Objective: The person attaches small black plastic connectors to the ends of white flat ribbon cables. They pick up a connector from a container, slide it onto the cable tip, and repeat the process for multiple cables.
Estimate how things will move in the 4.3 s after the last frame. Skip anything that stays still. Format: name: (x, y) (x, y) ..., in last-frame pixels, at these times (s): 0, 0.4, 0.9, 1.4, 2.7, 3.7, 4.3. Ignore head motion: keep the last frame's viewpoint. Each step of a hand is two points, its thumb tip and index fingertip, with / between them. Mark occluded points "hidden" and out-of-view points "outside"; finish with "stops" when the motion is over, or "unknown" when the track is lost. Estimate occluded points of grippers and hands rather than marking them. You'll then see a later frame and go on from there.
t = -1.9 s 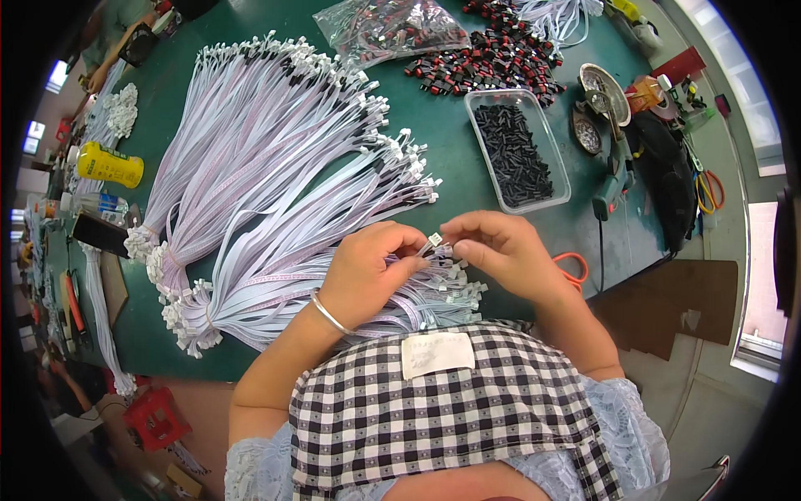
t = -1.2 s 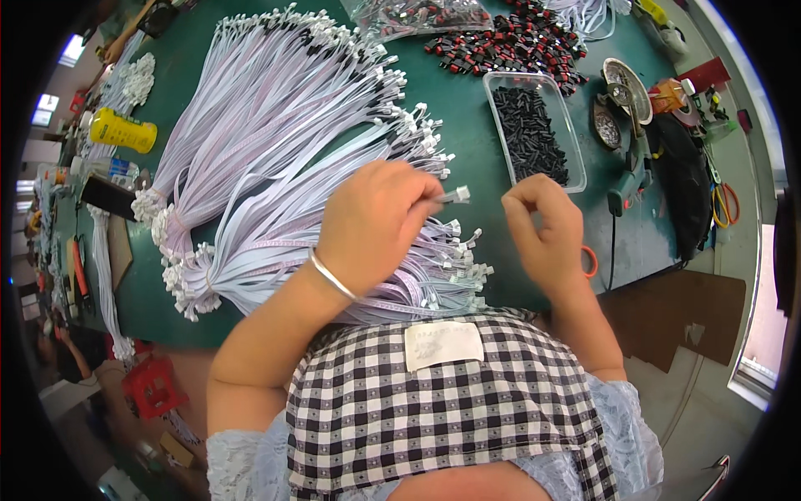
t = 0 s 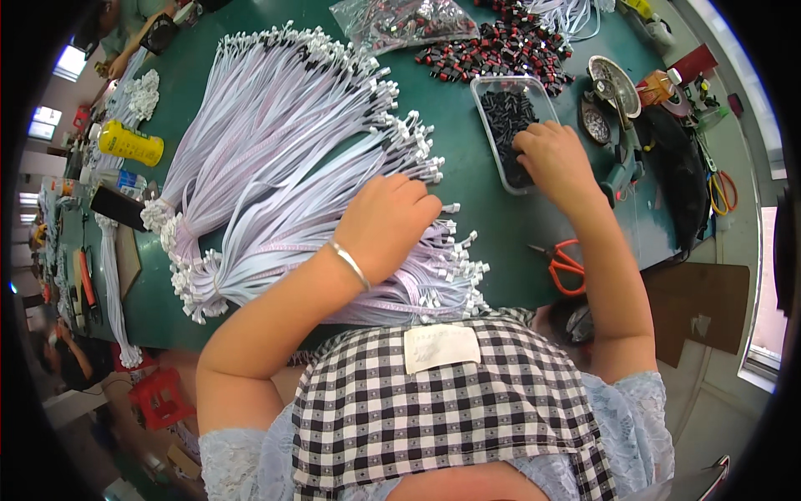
white flat ribbon cable: (444, 209) (431, 216) (437, 218) (433, 215) (433, 215) (417, 180) hidden
small black connector: hidden hidden (457, 203) (448, 200) (439, 209) (423, 179) hidden
left hand: (423, 216)/(428, 215) (428, 226)/(430, 217) (436, 228)/(431, 218) (432, 226)/(421, 218) (431, 227)/(424, 219) (409, 194)/(410, 176) (423, 230)/(430, 226)
right hand: (524, 155)/(524, 149) (522, 143)/(525, 140) (469, 202)/(463, 192) (455, 203)/(451, 192) (453, 213)/(449, 203) (443, 189)/(442, 182) (521, 157)/(520, 148)

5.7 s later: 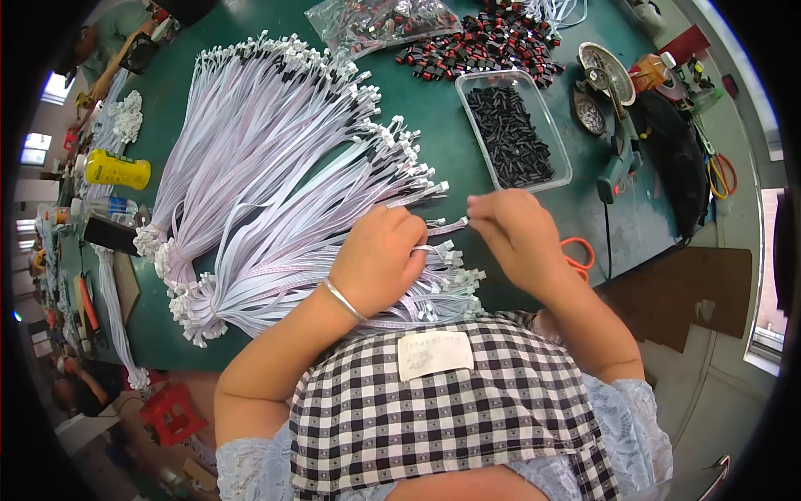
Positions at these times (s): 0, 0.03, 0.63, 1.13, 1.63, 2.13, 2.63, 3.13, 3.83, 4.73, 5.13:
white flat ribbon cable: (441, 229) (440, 228) (429, 236) (422, 228) (414, 223) (415, 230) (415, 232) (412, 230) (390, 215) (395, 215) (402, 223)
left hand: (418, 250)/(416, 239) (418, 250)/(416, 240) (415, 241)/(412, 229) (414, 231)/(414, 222) (410, 224)/(415, 223) (420, 239)/(426, 241) (422, 241)/(417, 248) (417, 239)/(413, 242) (402, 216)/(405, 217) (404, 219)/(405, 217) (408, 224)/(412, 211)
right hand: (471, 230)/(472, 224) (474, 216)/(475, 211) (460, 232)/(459, 226) (448, 268)/(443, 259) (450, 236)/(446, 225) (419, 188)/(420, 178) (434, 230)/(426, 222) (441, 233)/(438, 233) (429, 215)/(426, 207) stops

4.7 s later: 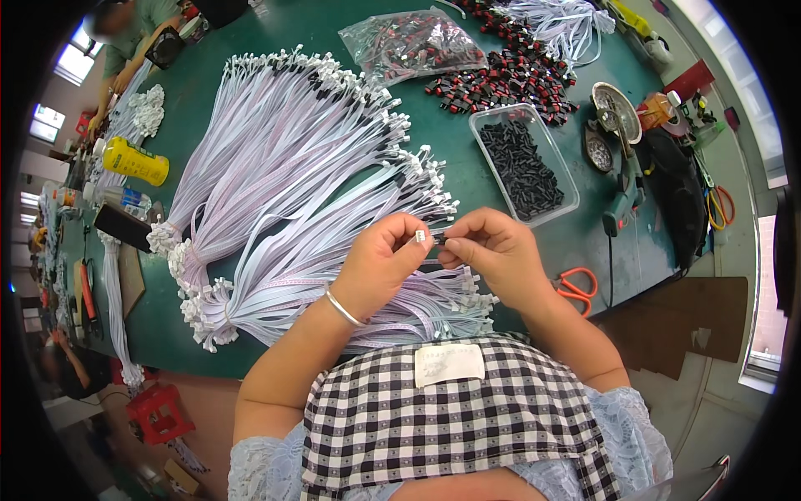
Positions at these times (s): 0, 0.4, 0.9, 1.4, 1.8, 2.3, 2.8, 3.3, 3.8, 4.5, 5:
white flat ribbon cable: (419, 239) (425, 247) (431, 255) (452, 225) hidden hidden hidden hidden hidden hidden hidden
white flat ribbon cable: hidden hidden hidden (456, 259) (456, 259) (463, 248) (432, 241) (430, 241) (445, 248) (435, 244) (435, 247)
small black connector: hidden hidden hidden hidden hidden hidden hidden hidden (465, 249) (458, 234) (456, 246)
left hand: (428, 243)/(429, 242) (431, 249)/(434, 237) (425, 255)/(424, 217) (439, 224)/(440, 212) (435, 250)/(440, 239) (451, 253)/(462, 242) (452, 248)/(445, 235) (448, 252)/(438, 238) (441, 261)/(447, 249) (440, 256)/(444, 261) (443, 256)/(446, 256)
right hand: (449, 244)/(446, 237) (452, 244)/(451, 236) (447, 254)/(443, 244) (503, 197)/(499, 181) (522, 187)/(519, 177) (533, 170)/(533, 167) (463, 250)/(459, 239) (456, 256)/(455, 244) (477, 255)/(475, 245) (467, 240)/(462, 225) (464, 251)/(463, 241)

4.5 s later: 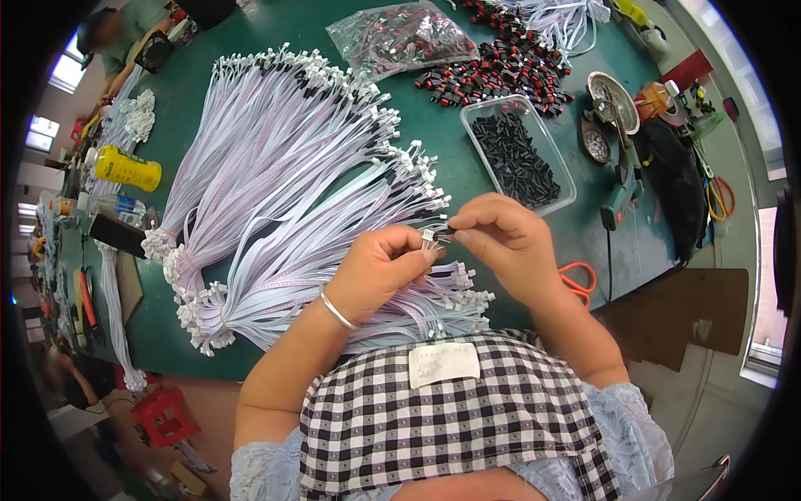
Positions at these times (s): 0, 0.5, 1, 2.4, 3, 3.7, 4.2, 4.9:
small bunch of white ribbon cables: hidden hidden hidden hidden hidden (455, 265) (454, 282) (450, 279)
left hand: (432, 254)/(436, 259) (434, 254)/(438, 254) (434, 257)/(437, 252) (409, 236)/(417, 212) (375, 280)/(364, 275) (425, 269)/(438, 262) (448, 293)/(441, 285) (446, 290)/(442, 268)
right hand: (458, 237)/(452, 222) (456, 249)/(455, 238) (454, 249)/(452, 238) (461, 222)/(464, 211) (439, 341)/(442, 317) (415, 365)/(428, 339) (490, 291)/(497, 266) (468, 282)/(464, 266)

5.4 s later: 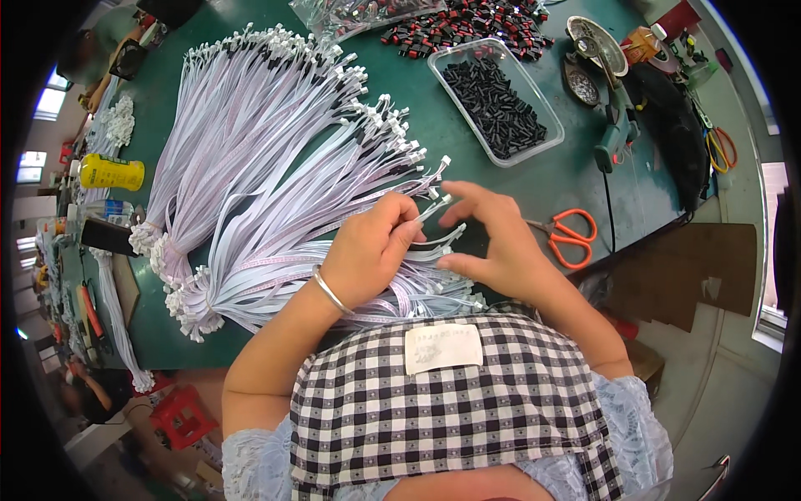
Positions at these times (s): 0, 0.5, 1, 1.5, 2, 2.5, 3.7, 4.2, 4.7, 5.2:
small bunch of white ribbon cables: (423, 223) (421, 212) (421, 221) (413, 202) (421, 218) (399, 209) (403, 213) (386, 207) (400, 204) (375, 197)
left hand: (413, 225)/(410, 220) (419, 223)/(418, 213) (422, 225)/(420, 216) (412, 207)/(412, 202) (434, 232)/(431, 227) (421, 218)/(419, 217) (426, 231)/(421, 219) (418, 215)/(413, 213) (425, 217)/(420, 212) (409, 208)/(412, 201)
right hand: (450, 248)/(448, 189) (454, 239)/(449, 228) (439, 208)/(442, 208) (473, 206)/(463, 186) (450, 230)/(452, 219) (488, 176)/(491, 177) (441, 214)/(441, 214) (435, 215)/(437, 214) (430, 206)/(435, 208) (505, 106)/(497, 83)

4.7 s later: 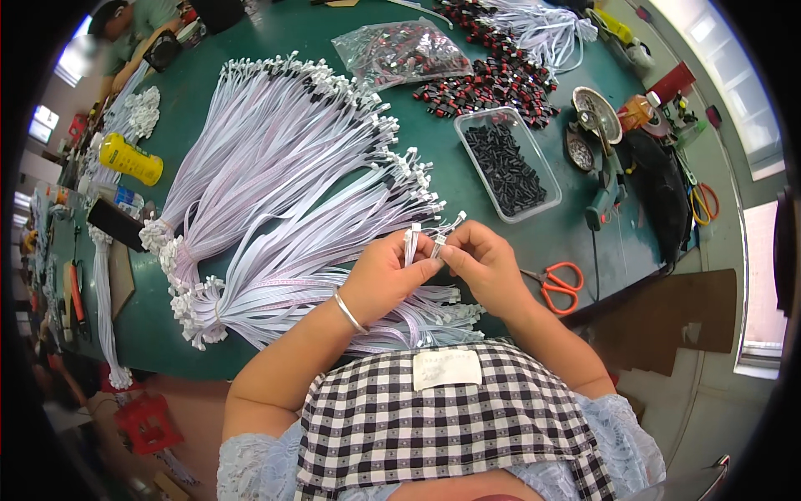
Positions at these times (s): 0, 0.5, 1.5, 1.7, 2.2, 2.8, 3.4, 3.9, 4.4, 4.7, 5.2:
small bunch of white ribbon cables: (416, 247) (396, 238) (397, 243) (398, 244) (400, 249) (404, 254) stops
small black connector: hidden hidden hidden hidden (459, 254) (452, 246) (448, 247) (447, 247) stops
left hand: (437, 260)/(432, 255) (425, 251)/(427, 245) (424, 245)/(426, 246) (424, 246)/(425, 247) (426, 251)/(427, 247) (432, 258)/(432, 254) stops
right hand: (442, 251)/(446, 253) (512, 168)/(507, 147) (507, 165)/(511, 160) (507, 160)/(507, 158) (465, 256)/(459, 250) (460, 249)/(454, 238) (454, 251)/(448, 241) (454, 250)/(447, 242) (450, 250)/(444, 241) stops

